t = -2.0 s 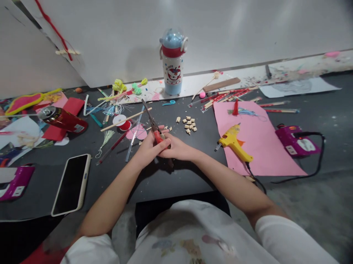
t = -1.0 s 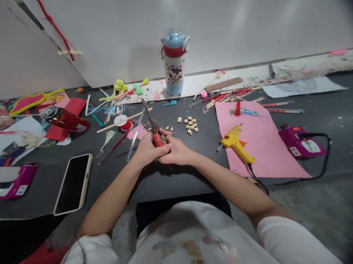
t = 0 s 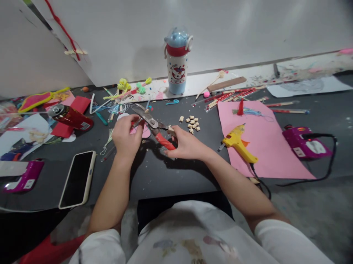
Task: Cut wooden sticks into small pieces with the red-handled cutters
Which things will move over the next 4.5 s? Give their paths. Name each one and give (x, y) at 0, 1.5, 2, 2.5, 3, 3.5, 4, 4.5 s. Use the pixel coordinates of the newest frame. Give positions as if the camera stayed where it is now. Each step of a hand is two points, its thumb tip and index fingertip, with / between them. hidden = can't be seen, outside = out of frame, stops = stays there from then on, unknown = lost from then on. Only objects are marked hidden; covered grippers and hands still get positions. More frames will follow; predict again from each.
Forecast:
long wooden stick: (131, 121) (131, 119) (132, 115) (131, 115) (135, 113) (132, 122) (132, 125) (132, 127)
left hand: (141, 123)/(138, 118) (142, 125)/(139, 120) (170, 140)/(171, 126) (169, 142)/(171, 129) (164, 136)/(163, 123) (140, 124)/(141, 118) (137, 127)/(144, 124) (137, 128)/(145, 125)
right hand: (166, 153)/(169, 137) (164, 153)/(171, 142) (162, 150)/(162, 139) (161, 152)/(160, 138) (161, 149)/(165, 138) (163, 155)/(167, 139) (164, 159)/(165, 138) (164, 161)/(166, 139)

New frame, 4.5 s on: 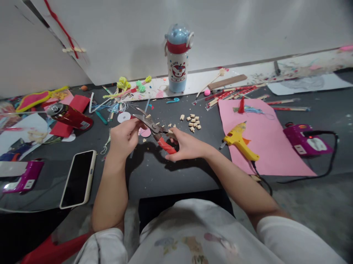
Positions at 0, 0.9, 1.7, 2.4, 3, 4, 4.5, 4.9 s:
red-handled cutters: (156, 131) (161, 126) (161, 125) (163, 125) (163, 126) (156, 131) stops
long wooden stick: (133, 125) (136, 117) (135, 112) (136, 109) (135, 110) (133, 123) stops
left hand: (138, 127)/(146, 123) (152, 129)/(149, 127) (142, 123)/(147, 115) (170, 140)/(169, 123) (171, 140)/(169, 128) (138, 124)/(140, 119) stops
right hand: (166, 159)/(167, 138) (162, 149)/(170, 138) (161, 150)/(168, 139) (162, 149)/(163, 131) (162, 150)/(163, 135) (164, 159)/(166, 139) (165, 161)/(166, 139) (164, 160)/(168, 142)

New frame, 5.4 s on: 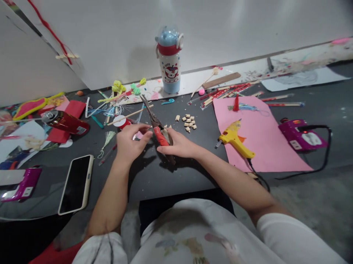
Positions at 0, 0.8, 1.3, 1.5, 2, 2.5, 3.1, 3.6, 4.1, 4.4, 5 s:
red-handled cutters: (156, 125) (154, 128) (157, 124) (156, 123) (153, 131) (153, 133) (152, 131) (158, 123) (155, 128) stops
long wooden stick: (130, 115) (127, 120) (132, 114) (131, 117) (130, 125) (130, 128) (129, 127) (126, 116) (126, 118) (125, 118) (128, 121)
left hand: (151, 134)/(148, 129) (164, 143)/(163, 131) (153, 133)/(149, 123) (135, 127)/(133, 117) (137, 126)/(136, 121) (135, 126)/(137, 122) (136, 125)/(137, 121) (159, 135)/(160, 124) (163, 140)/(164, 127) (162, 139)/(164, 127) (136, 126)/(134, 120)
right hand: (157, 150)/(165, 140) (157, 152)/(156, 139) (157, 147)/(166, 140) (159, 146)/(168, 139) (160, 156)/(165, 144) (160, 159)/(164, 142) (159, 156)/(166, 144) (158, 146)/(162, 137) (156, 152)/(157, 137) (156, 152)/(158, 139) (156, 152)/(165, 141)

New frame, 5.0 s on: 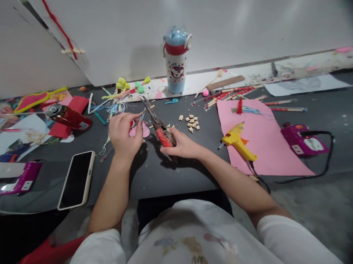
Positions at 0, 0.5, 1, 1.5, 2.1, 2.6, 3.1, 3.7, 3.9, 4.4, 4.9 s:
left hand: (141, 124)/(139, 117) (136, 125)/(137, 120) (138, 124)/(139, 119) (143, 124)/(139, 118) (170, 140)/(168, 127) (170, 139)/(168, 127) (169, 141)/(167, 124) (172, 143)/(167, 124) (172, 143)/(167, 124) (172, 141)/(167, 123) (144, 125)/(140, 115)
right hand: (160, 150)/(169, 140) (163, 157)/(167, 141) (164, 157)/(167, 139) (162, 149)/(171, 140) (160, 150)/(160, 136) (160, 149)/(158, 136) (160, 151)/(159, 126) (161, 152)/(160, 132) (162, 151)/(161, 131) (163, 149)/(163, 134) (167, 145)/(169, 130)

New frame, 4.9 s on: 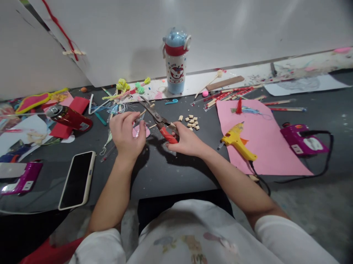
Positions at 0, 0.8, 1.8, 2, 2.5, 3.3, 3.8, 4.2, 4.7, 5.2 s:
red-handled cutters: (161, 122) (159, 129) (161, 124) (160, 125) (160, 125) (159, 125) (154, 130) (155, 130) (155, 130) (156, 128)
left hand: (144, 125)/(140, 115) (141, 125)/(143, 119) (159, 132)/(154, 126) (170, 140)/(166, 124) (170, 142)/(166, 124) (148, 127)/(148, 119) (139, 125)/(141, 121) (138, 126)/(144, 121) (138, 127)/(145, 124) (143, 124)/(142, 116)
right hand: (167, 145)/(169, 130) (168, 150)/(167, 134) (164, 146)/(169, 134) (165, 147)/(166, 134) (165, 147)/(163, 130) (163, 146)/(168, 133) (163, 152)/(166, 136) (164, 152)/(164, 133) (163, 152)/(166, 135) (160, 148)/(170, 140)

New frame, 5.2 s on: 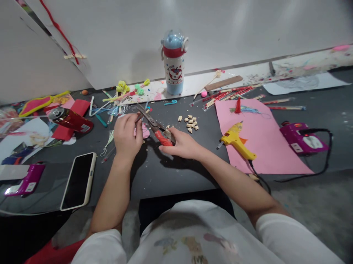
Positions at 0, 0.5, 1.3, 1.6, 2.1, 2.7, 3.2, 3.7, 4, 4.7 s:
left hand: (142, 125)/(142, 117) (166, 136)/(167, 123) (167, 139)/(167, 125) (165, 136)/(166, 123) (140, 125)/(137, 117) (137, 127)/(139, 121) (137, 127)/(141, 121) (142, 126)/(139, 118) (161, 137)/(158, 126) (166, 138)/(163, 125)
right hand: (159, 148)/(169, 140) (160, 145)/(161, 135) (160, 147)/(161, 134) (160, 146)/(161, 136) (161, 151)/(165, 138) (162, 153)/(163, 136) (161, 153)/(162, 138) (159, 150)/(168, 141) (158, 145)/(164, 139) (157, 146)/(161, 138)

